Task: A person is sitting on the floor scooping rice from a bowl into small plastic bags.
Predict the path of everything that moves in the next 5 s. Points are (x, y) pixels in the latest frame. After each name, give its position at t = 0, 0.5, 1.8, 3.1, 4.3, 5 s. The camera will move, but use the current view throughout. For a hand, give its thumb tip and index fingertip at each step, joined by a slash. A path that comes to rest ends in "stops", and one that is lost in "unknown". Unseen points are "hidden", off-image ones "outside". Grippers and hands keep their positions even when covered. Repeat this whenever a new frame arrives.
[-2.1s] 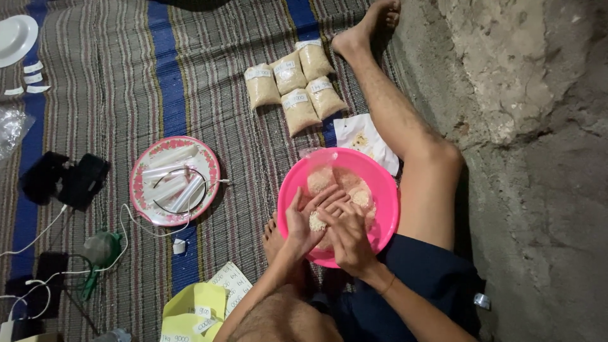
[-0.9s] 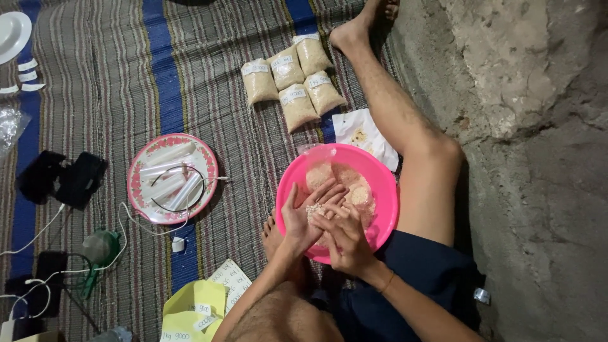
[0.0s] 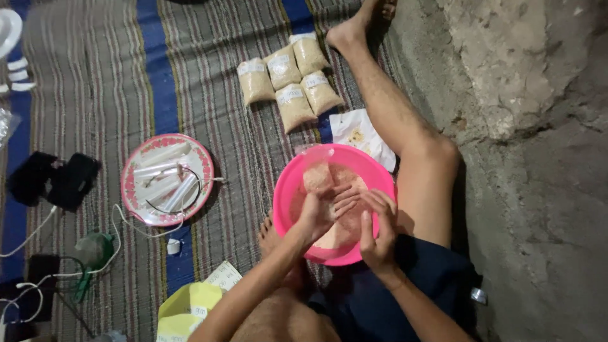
small clear plastic scoop: (356, 194) (356, 194) (343, 206) stops
left hand: (328, 186)/(349, 187) (337, 180)/(342, 188) (311, 218)/(302, 191) (313, 217)/(317, 213) (322, 221)/(319, 194) (315, 227)/(312, 217)
right hand: (365, 214)/(359, 198) (360, 213)/(355, 196) (350, 197)/(341, 190) (353, 197)/(348, 184) (356, 191)/(353, 181) (358, 191)/(352, 177)

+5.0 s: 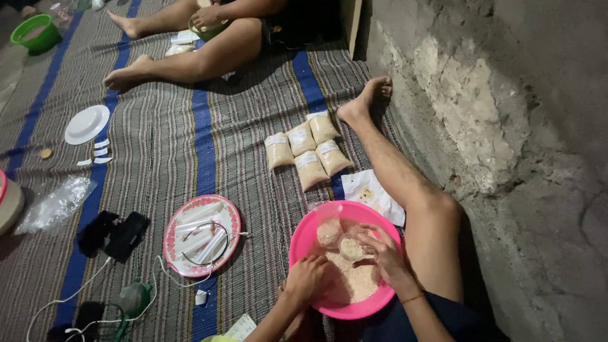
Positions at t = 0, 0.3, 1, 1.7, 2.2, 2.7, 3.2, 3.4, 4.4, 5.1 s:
left hand: (328, 276)/(324, 266) (323, 273)/(322, 268) (332, 282)/(327, 254) (329, 287)/(326, 263) (316, 272)/(319, 267) (314, 269)/(320, 266) (317, 270)/(319, 268) (316, 270)/(321, 267) (318, 269)/(318, 270) (318, 271)/(315, 274)
right hand: (363, 238)/(358, 225) (362, 239)/(360, 227) (362, 237)/(358, 228) (357, 243)/(354, 231) (356, 243)/(354, 230) (355, 246)/(354, 231) (358, 245)/(355, 231) (360, 246)/(356, 234) (358, 245)/(354, 234) (357, 251)/(352, 237)

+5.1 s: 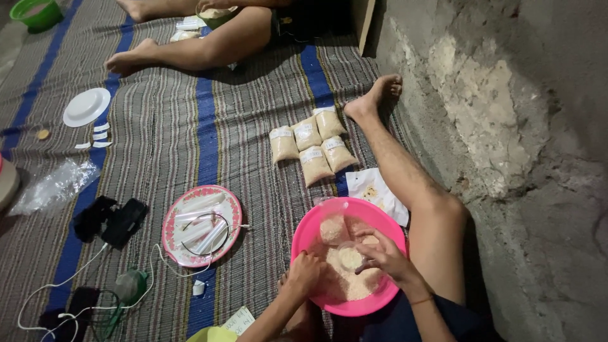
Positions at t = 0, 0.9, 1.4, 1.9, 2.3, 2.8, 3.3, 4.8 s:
small clear plastic scoop: (351, 258) (363, 253) (359, 252) (356, 252) (357, 252) (357, 257) (359, 254) (360, 229)
left hand: (317, 267)/(315, 270) (323, 274)/(329, 266) (319, 268)/(327, 265) (327, 268)/(329, 265) (328, 268)/(328, 267) (331, 269)/(332, 267) (328, 263)/(331, 259) (328, 213)/(331, 212)
right hand: (360, 249)/(355, 236) (368, 234)/(358, 243) (352, 239)/(349, 246) (349, 240)/(350, 247) (349, 241)/(349, 245) (352, 244)/(353, 254) (352, 242)/(352, 249) (375, 227)/(368, 217)

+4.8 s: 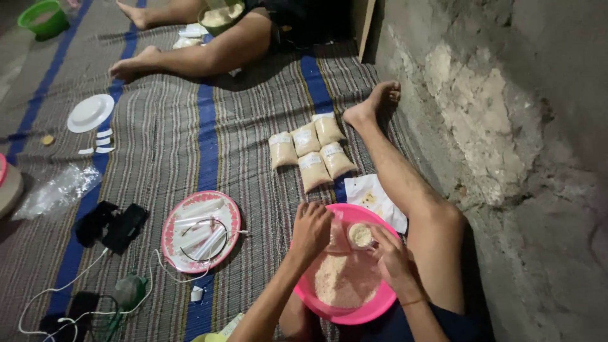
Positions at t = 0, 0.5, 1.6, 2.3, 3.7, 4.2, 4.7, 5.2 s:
small clear plastic scoop: (360, 236) (343, 209) (333, 217) (335, 223) (345, 226) (344, 221) (341, 221) (336, 221)
left hand: (328, 219)/(331, 218) (328, 226)/(331, 230) (329, 229)/(325, 212) (325, 221)/(323, 219) (331, 225)/(327, 211) (329, 226)/(324, 210) (327, 232)/(322, 210) (328, 235)/(323, 212)
right hand: (376, 234)/(369, 224) (350, 198)/(354, 197) (334, 207)/(341, 207) (334, 213)/(336, 211) (325, 220)/(332, 217) (321, 218)/(337, 214) (321, 223)/(333, 209) (324, 227)/(329, 203)

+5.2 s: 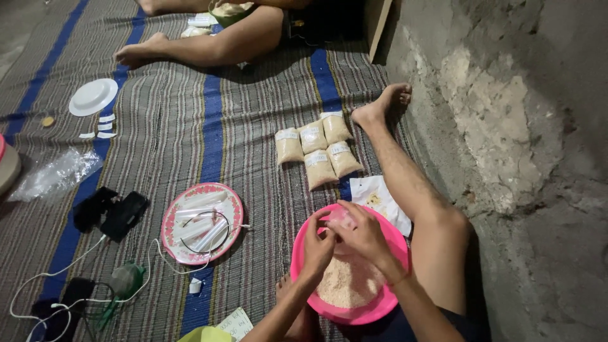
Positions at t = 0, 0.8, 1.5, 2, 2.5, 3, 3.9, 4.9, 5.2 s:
small clear plastic scoop: (343, 220) (377, 227) (365, 243) stops
left hand: (333, 234)/(329, 210) (334, 230)/(331, 212) (333, 251)/(330, 239) (333, 283)/(341, 264) (328, 265)/(334, 256) (328, 265)/(331, 254) (328, 250)/(343, 252) (339, 257)/(348, 254) (335, 250)/(347, 246)
right hand: (330, 226)/(335, 202) (383, 217)/(375, 214) (367, 247)/(360, 240) (368, 245)/(363, 235) (363, 258)/(353, 255) (335, 300)/(339, 296) (344, 255)/(337, 268) (323, 253)/(322, 264) (337, 256)/(335, 263)

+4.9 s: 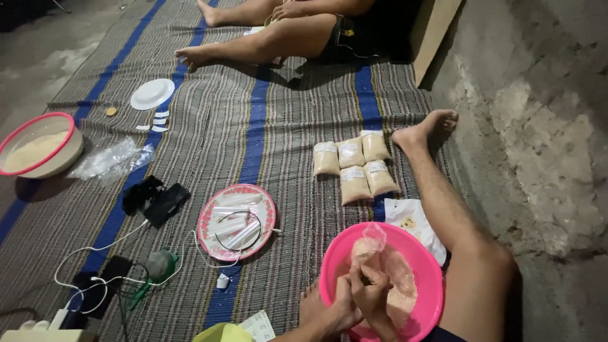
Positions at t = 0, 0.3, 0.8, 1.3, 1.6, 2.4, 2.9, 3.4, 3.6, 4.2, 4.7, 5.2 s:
left hand: (360, 270)/(369, 269) (356, 262)/(368, 261) (353, 254)/(364, 263) (356, 257)/(366, 260) (357, 255)/(366, 259) (366, 269)/(376, 273) (344, 253)/(359, 256) (336, 245)/(363, 251) (337, 245)/(364, 252) (334, 240)/(362, 247) (337, 242)/(364, 251) (338, 242)/(373, 257)
right hand: (346, 263)/(343, 274) (360, 268)/(357, 275) (377, 281)/(376, 283) (376, 282)/(374, 280) (375, 284)/(374, 279) (369, 286)/(368, 275) (365, 283)/(365, 272) (356, 273)/(353, 260) (357, 276)/(347, 260) (354, 284)/(346, 265) (353, 285)/(340, 264) (343, 282)/(335, 262)

